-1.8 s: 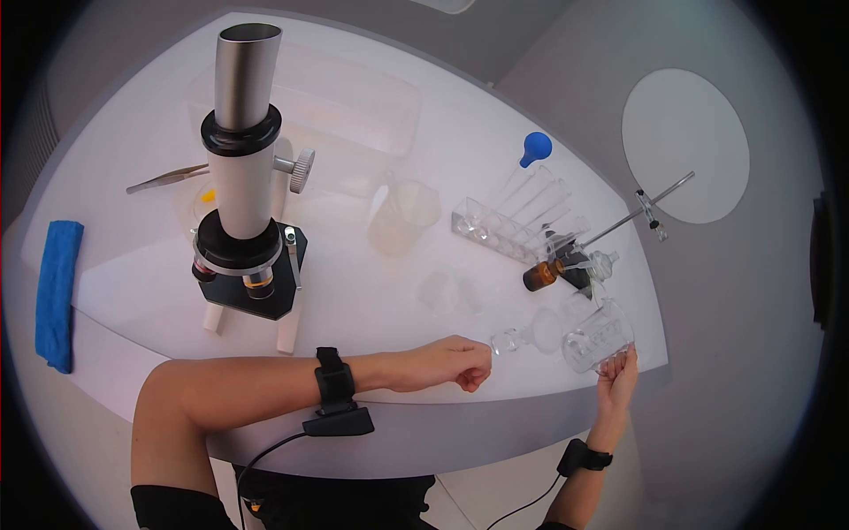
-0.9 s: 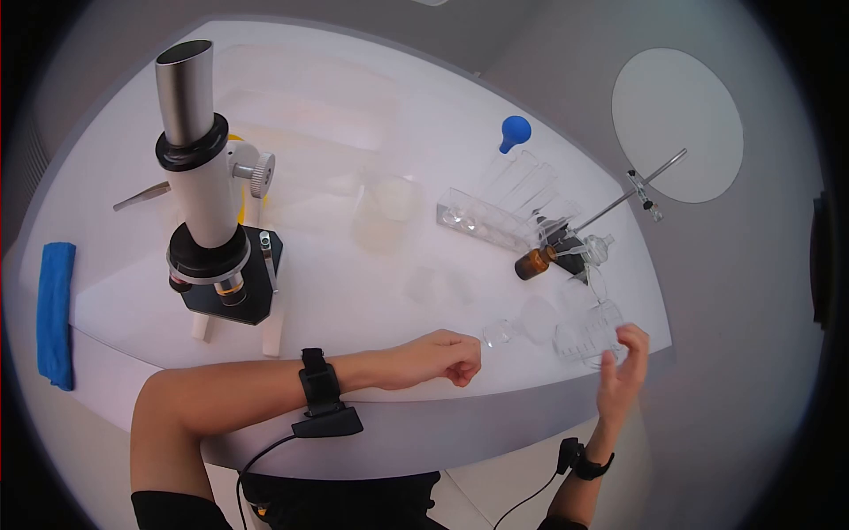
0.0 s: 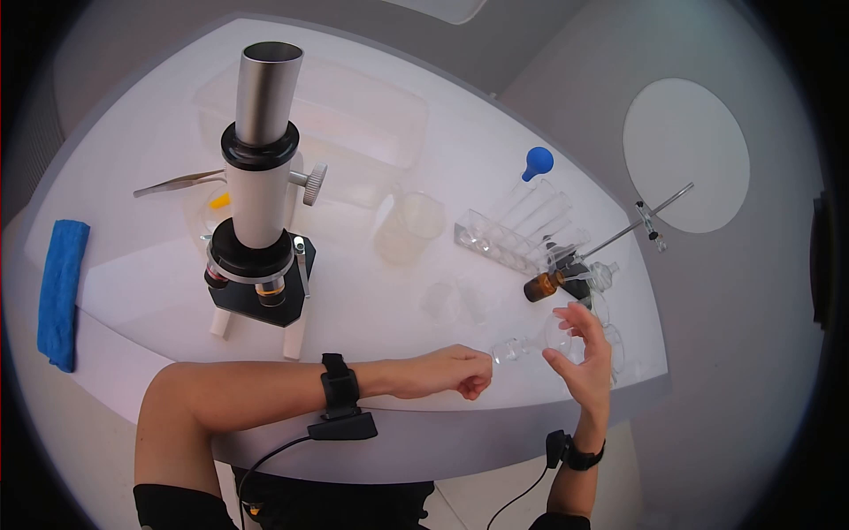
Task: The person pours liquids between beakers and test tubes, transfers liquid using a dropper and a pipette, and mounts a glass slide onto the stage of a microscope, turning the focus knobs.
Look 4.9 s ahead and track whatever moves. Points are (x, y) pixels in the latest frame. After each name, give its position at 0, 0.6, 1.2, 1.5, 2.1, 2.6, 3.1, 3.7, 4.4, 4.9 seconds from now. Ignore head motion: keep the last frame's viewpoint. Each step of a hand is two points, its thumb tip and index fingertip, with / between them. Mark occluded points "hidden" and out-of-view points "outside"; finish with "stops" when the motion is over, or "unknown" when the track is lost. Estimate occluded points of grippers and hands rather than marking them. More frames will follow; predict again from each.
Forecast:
clear glass funnel: (557, 337) (574, 335) (605, 281) (569, 188) hidden hidden (576, 240) stops
small clear glass bottle: (509, 350) (509, 350) (509, 350) (509, 350) (509, 350) (518, 354) (521, 307) (508, 313) stops
left hand: (486, 374)/(472, 383) (485, 374)/(472, 384) (487, 372)/(471, 383) (488, 372)/(470, 383) (489, 372)/(469, 383) (485, 376)/(476, 386) (446, 407)/(435, 417) (193, 327)/(186, 300) (260, 353)/(257, 318) (237, 352)/(228, 315)
right hand: (547, 354)/(574, 304) (565, 350)/(590, 310) (611, 298)/(639, 256) (550, 201)/(574, 158) (500, 253)/(522, 197) (519, 369)/(529, 323) (526, 316)/(536, 289) (574, 318)/(574, 307) (599, 316)/(592, 301) (619, 299)/(616, 292)

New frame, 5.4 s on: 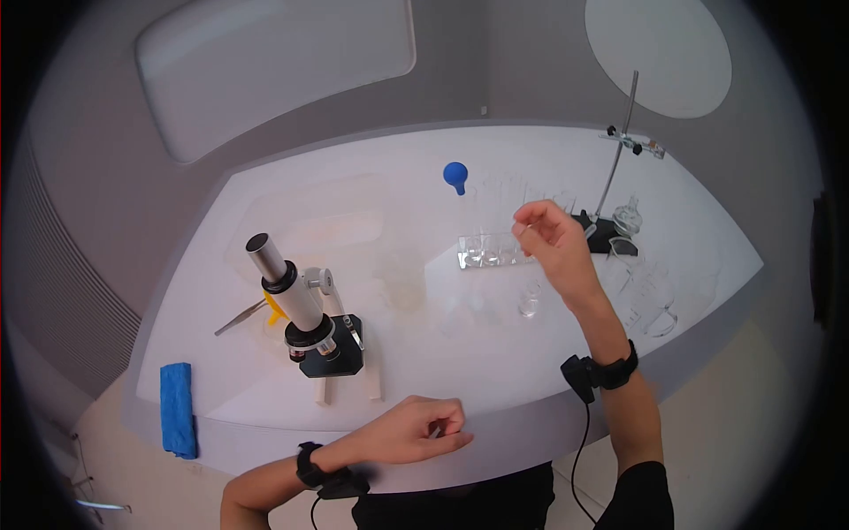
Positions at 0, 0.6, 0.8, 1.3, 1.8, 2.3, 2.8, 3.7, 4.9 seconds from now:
clear plastic dropper: hidden hidden (373, 257) (396, 247) (495, 190) (588, 244) (593, 242) (566, 254) (558, 261)
left hand: (468, 434)/(443, 432) (486, 390)/(465, 400) (485, 390)/(467, 397) (483, 387)/(466, 397) (483, 384)/(464, 396) (477, 394)/(457, 399) (482, 392)/(468, 396) (484, 393)/(469, 396) unknown
right hand: (518, 228)/(518, 222) (378, 286)/(371, 266) (380, 270)/(377, 257) (400, 238)/(403, 231) (518, 169)/(509, 166) (617, 225)/(605, 216) (616, 229)/(604, 219) (573, 242)/(572, 249) (561, 249)/(558, 251)

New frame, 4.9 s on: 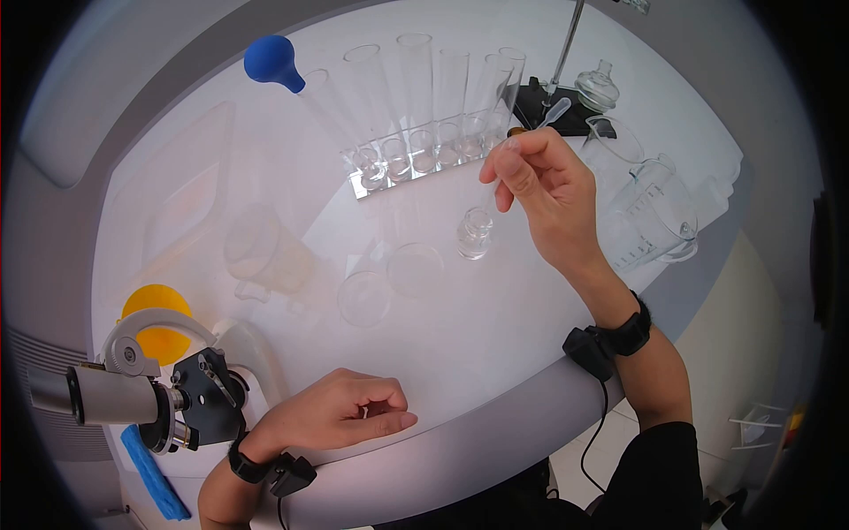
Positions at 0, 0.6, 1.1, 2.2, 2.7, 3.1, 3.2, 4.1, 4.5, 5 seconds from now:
clear plastic dropper: (499, 183) (549, 150) (509, 179) (397, 242) (395, 244) (439, 214) (450, 206) (542, 147) (534, 155) (531, 159)
right hand: (503, 160)/(497, 160) (598, 114)/(570, 107) (567, 132)/(529, 134) (413, 224)/(412, 219) (413, 224)/(410, 219) unknown

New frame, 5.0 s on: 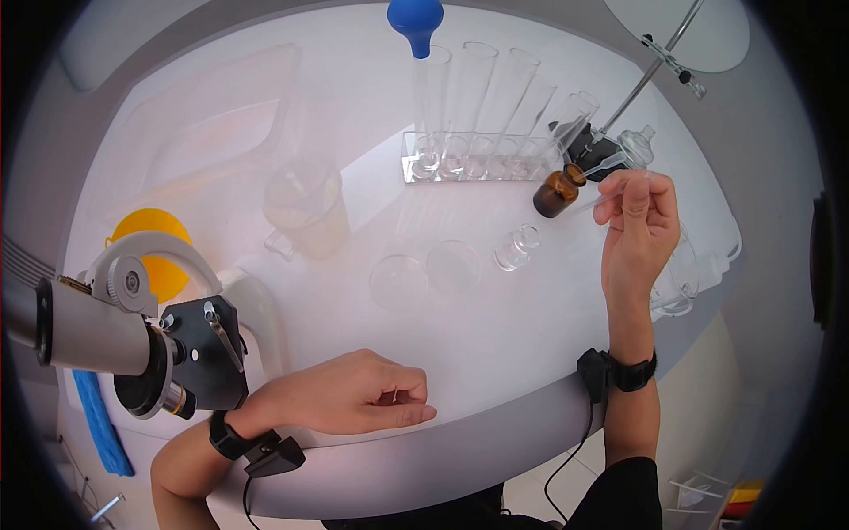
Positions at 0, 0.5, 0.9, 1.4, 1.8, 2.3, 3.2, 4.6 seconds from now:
clear plastic dropper: (604, 200) (595, 204) (594, 204) (597, 202) (557, 155) (290, 179) hidden (276, 216)
glass microscope slide: hidden hidden hidden hidden hidden hidden (415, 285) (406, 312)
left hand: (429, 418)/(402, 414) (428, 415)/(402, 409) (428, 415)/(396, 412) (431, 414)/(401, 411) (425, 423)/(395, 418) (425, 424)/(393, 420) (418, 323)/(370, 303) (370, 427)/(330, 430)
right hand: (640, 183)/(626, 184) (661, 176)/(642, 172) (660, 173)/(638, 168) (660, 177)/(641, 172) (647, 133)/(610, 115) (290, 190)/(285, 151) (637, 122)/(611, 76) (447, 370)/(415, 332)

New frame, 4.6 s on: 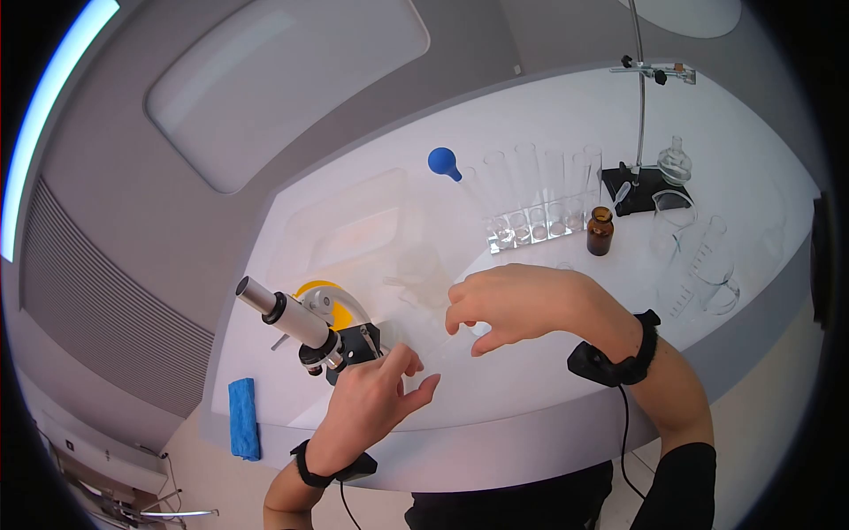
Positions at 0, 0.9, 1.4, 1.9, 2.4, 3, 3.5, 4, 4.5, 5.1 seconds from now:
white and black microscope: (326, 338) (334, 340) (333, 338) (382, 352) (451, 346) (413, 357) stops
glass microscope slide: (475, 330) (452, 342) (448, 349) (442, 361) (434, 374) (424, 389) (415, 388) (415, 388) (415, 388) hidden
left hand: (434, 381)/(409, 372) (330, 363)/(336, 354) (358, 369)/(361, 351) (393, 389)/(388, 340) (419, 382)/(417, 337) (396, 411)/(404, 342) (387, 411)/(399, 338) (384, 409)/(405, 343) (389, 408)/(407, 344) (397, 401)/(408, 345)
right hand: (480, 351)/(465, 331) (479, 352)/(473, 330) (477, 352)/(474, 327) (463, 365)/(465, 339) (471, 406)/(464, 377) (472, 395)/(467, 365) (450, 330)/(462, 297) (431, 328)/(418, 294) (412, 303)/(421, 310) (420, 328)/(421, 304)

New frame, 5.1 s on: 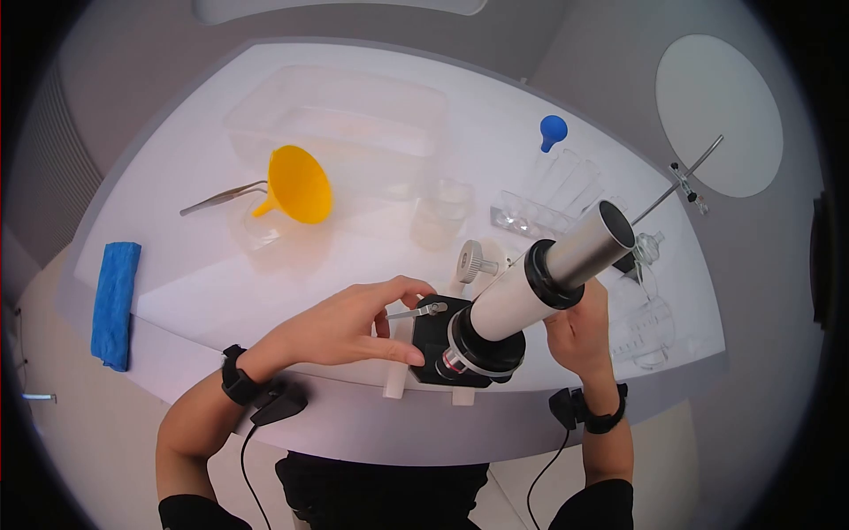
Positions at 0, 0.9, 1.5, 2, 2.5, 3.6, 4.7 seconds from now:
left hand: (422, 366)/(431, 294) (422, 368)/(431, 297) (423, 368)/(430, 298) (426, 370)/(432, 300) (432, 368)/(434, 297) (405, 349)/(415, 344) (433, 358)/(438, 346)
right hand: (526, 295)/(537, 269) (526, 374)/(531, 300) (462, 388)/(513, 298) (488, 388)/(526, 322) (530, 360)/(543, 318) (505, 367)/(506, 341) (507, 354)/(511, 331)

